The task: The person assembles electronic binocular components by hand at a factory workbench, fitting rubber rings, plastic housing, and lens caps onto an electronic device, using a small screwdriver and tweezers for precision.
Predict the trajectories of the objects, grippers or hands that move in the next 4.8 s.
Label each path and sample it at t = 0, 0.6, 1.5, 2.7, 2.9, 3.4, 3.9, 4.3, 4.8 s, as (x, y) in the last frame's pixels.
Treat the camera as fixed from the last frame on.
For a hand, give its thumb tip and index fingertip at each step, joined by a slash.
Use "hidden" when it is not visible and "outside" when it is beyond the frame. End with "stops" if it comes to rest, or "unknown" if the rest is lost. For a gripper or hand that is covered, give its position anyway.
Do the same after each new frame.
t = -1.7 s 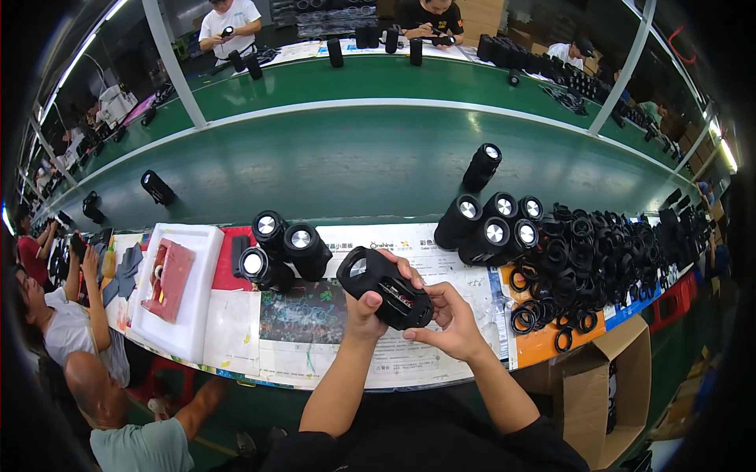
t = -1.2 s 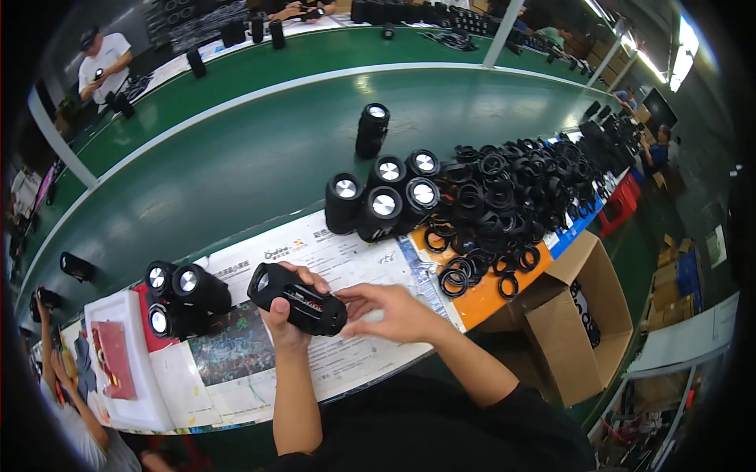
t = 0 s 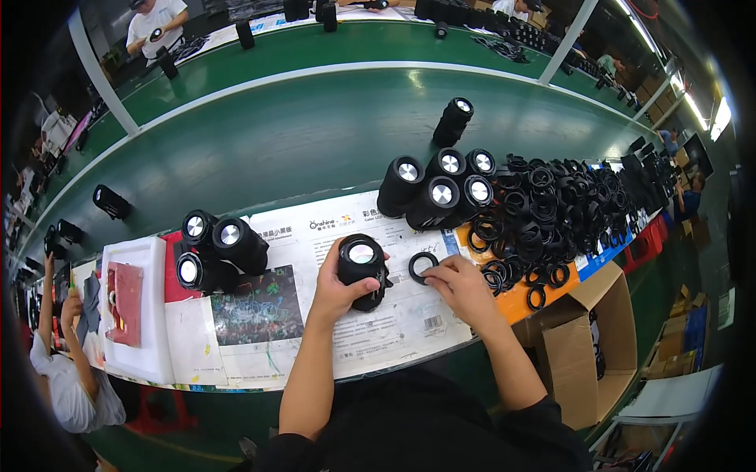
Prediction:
black cylindrical speaker: (361, 270) (382, 275) (380, 277) (374, 283) (361, 298) (363, 290) (364, 282) (310, 253) (341, 136)
black cylindrical speaker: (112, 202) (112, 202) (112, 202) (112, 202) (112, 202) (112, 202) (112, 202) (112, 202) (157, 185)
black plastic ring: (423, 267) (387, 248) (388, 264) (382, 275) (379, 275) (373, 276) (367, 277) (371, 223) (381, 172)
left hand: (382, 283)/(366, 242) (400, 291)/(390, 247) (400, 298)/(392, 244) (386, 296)/(376, 253) (380, 297)/(378, 272) (392, 302)/(389, 269) (392, 299)/(348, 243) (315, 323)/(236, 228) (148, 194)/(142, 161)
right hand: (431, 280)/(429, 269) (407, 265)/(402, 256) (408, 282)/(404, 271) (388, 291)/(380, 276) (306, 264)/(328, 260) (324, 253)/(333, 249) (357, 305)/(356, 240) (350, 249)/(343, 193) (348, 135)/(328, 122)

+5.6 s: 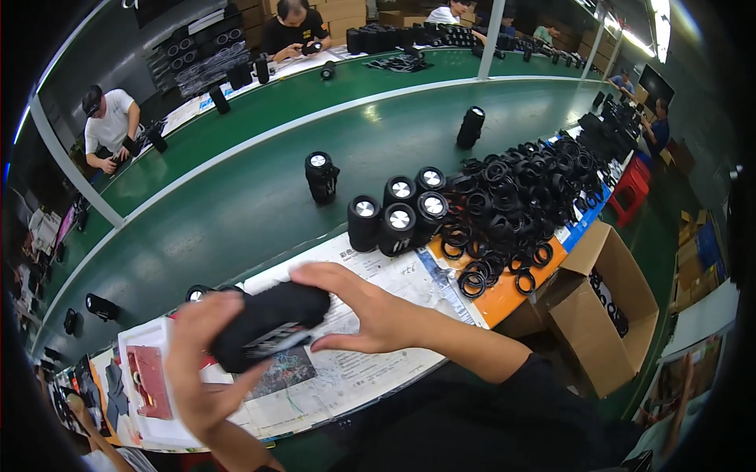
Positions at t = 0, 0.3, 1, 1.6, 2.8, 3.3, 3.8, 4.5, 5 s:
black cylindrical speaker: (269, 324) (345, 316) (346, 315) (351, 314) (345, 316) (344, 311) (350, 309) (365, 309) (361, 314)
black plastic ring: hidden hidden hidden hidden (457, 222) (405, 287) (398, 297) (354, 284) (357, 297)
left hand: (264, 361)/(232, 309) (356, 335)/(333, 278) (335, 313)/(333, 280) (350, 314)/(347, 285) (368, 320)/(339, 285) (351, 309)/(341, 276) (352, 308)/(350, 277) (375, 318)/(364, 278) (377, 319)/(364, 277)
right hand: (320, 351)/(294, 277) (372, 355)/(359, 303) (365, 354)/(361, 302) (372, 351)/(368, 310) (457, 222)/(461, 216) (414, 278)/(408, 271) (404, 310)/(401, 299) (381, 286)/(370, 284) (380, 308)/(367, 297)

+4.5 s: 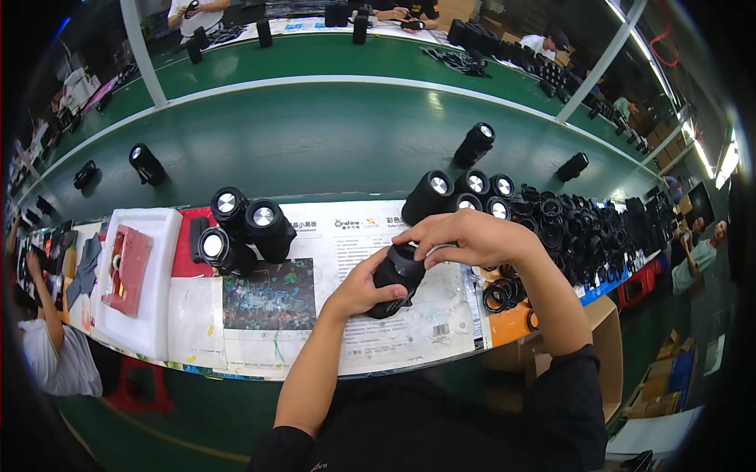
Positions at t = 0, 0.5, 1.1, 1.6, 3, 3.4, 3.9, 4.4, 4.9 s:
black cylindrical speaker: (395, 281) (389, 283) (391, 278) (401, 290) (420, 123) (439, 126) (462, 137) (460, 153) (466, 189)
black plastic ring: (405, 251) (396, 265) (393, 260) hidden (425, 100) (444, 78) (464, 88) (456, 97) (444, 154)
left hand: (405, 293)/(405, 251) (409, 294)/(407, 249) (409, 293)/(407, 249) (409, 306)/(410, 285) (390, 180)/(379, 147) (418, 191)/(407, 132) (428, 218)/(428, 161) (438, 243)/(414, 166) (420, 250)/(370, 156)
right hand: (431, 264)/(421, 258) (422, 284)/(414, 269) (422, 280)/(388, 271) (345, 256)/(359, 263) (411, 122)/(409, 110) (414, 99)/(414, 103) (411, 117)/(410, 122) (378, 143)/(378, 127) (438, 237)/(436, 177)

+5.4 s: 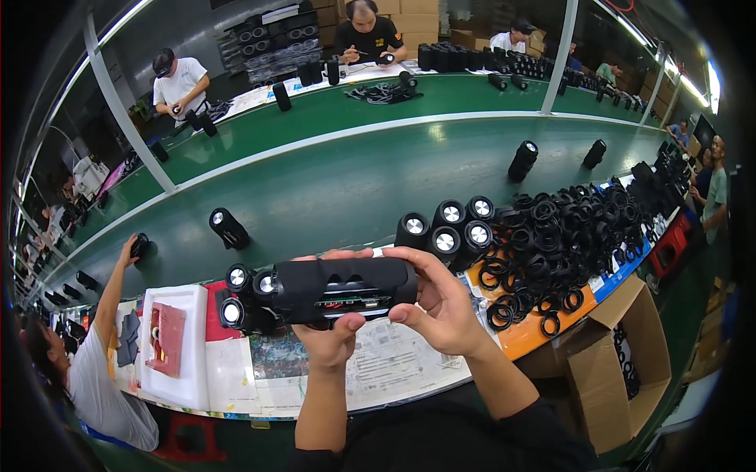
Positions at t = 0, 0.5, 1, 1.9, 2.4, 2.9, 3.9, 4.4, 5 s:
black cylindrical speaker: (345, 290) (345, 202) (371, 175) (441, 157) stops
black cylindrical speaker: (229, 228) (229, 228) (229, 228) (229, 228) (229, 228) (229, 228) (229, 228) (229, 228) (316, 201)
black cylindrical speaker: (411, 232) (411, 232) (411, 232) (351, 172) (372, 155) (372, 155) (395, 162) (401, 163) (420, 169)
black cylindrical speaker: (448, 216) (448, 216) (445, 222) (433, 162) (475, 146) stops
black cylindrical speaker: (443, 245) (443, 245) (443, 245) (443, 245) (443, 245) (365, 183) (397, 176) stops
black cylindrical speaker: (478, 210) (478, 210) (478, 210) (478, 210) (478, 190) (481, 164) (508, 155) stops
black cylindrical speaker: (475, 240) (475, 240) (475, 240) (475, 240) (475, 240) (475, 240) (451, 181) (463, 163) (480, 180)
black plastic ring: (279, 291) (296, 195) (370, 167) (443, 140) stops
left hand: (363, 316)/(313, 252) (359, 224)/(312, 174) (385, 194)/(362, 164) (358, 178)/(338, 152) (452, 257)/(452, 209) (372, 195)/(353, 166) (403, 164)/(396, 146) (399, 177)/(392, 154) (294, 222)/(310, 202)
right hand: (388, 311)/(389, 248) (422, 210)/(415, 190) (460, 233)/(432, 221) (439, 162)/(436, 143) (479, 192)/(478, 179) (474, 170)/(480, 154) (453, 196)/(443, 168) (467, 169)/(464, 147) (418, 229)/(412, 210)

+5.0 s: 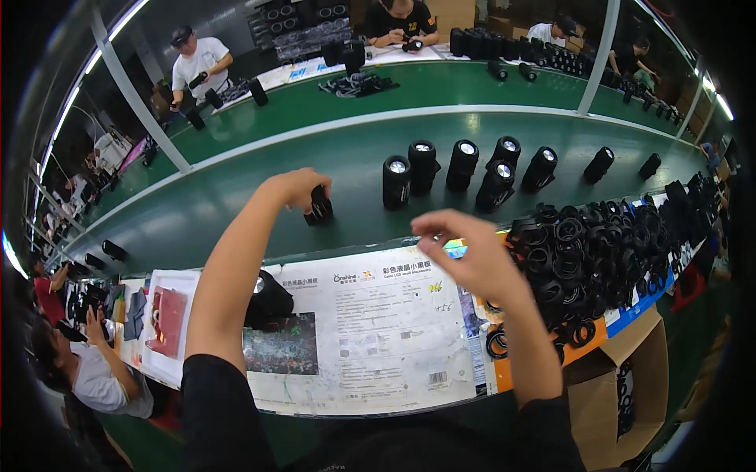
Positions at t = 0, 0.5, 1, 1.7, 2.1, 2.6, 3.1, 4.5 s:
black cylindrical speaker: (317, 203) (342, 276) (336, 295) (340, 300) (336, 302) (342, 302) (350, 311) (356, 306)
black plastic ring: hidden hidden hidden hidden hidden hidden (509, 264) (411, 293)
left hand: (304, 215)/(325, 195) (340, 277)/(319, 242) (313, 292)/(325, 257) (332, 298)/(336, 272) (330, 301)/(330, 274) (329, 301)/(335, 274) (364, 319)/(360, 283) (362, 302)/(371, 277)
right hand: (422, 248)/(419, 224) (358, 315)/(370, 264) (355, 328)/(367, 279) (356, 335)/(363, 288) (353, 336)/(360, 289) (354, 334)/(368, 290) (514, 260)/(524, 252) (424, 306)/(418, 298)

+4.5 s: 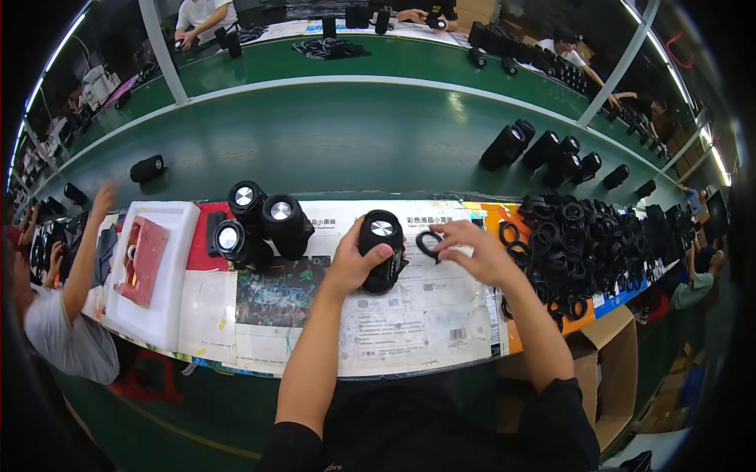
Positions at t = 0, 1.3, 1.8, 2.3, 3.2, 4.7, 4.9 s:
black cylindrical speaker: (382, 250) (387, 260) (388, 268) (385, 259) (375, 247) (369, 281) (369, 281)
black plastic ring: (430, 244) (396, 238) (392, 242) (388, 246) (375, 219) (365, 249) (364, 249)
left hand: (390, 246)/(391, 223) (411, 264)/(402, 228) (408, 271)/(400, 243) (398, 268)/(397, 230) (385, 249)/(380, 218) (368, 269)/(358, 249) (367, 271)/(356, 249)
right hand: (443, 258)/(438, 249) (417, 252)/(400, 242) (358, 218)/(364, 230) (426, 201)/(403, 207) (387, 250)/(396, 208) (379, 265)/(375, 262) (378, 267)/(374, 261)

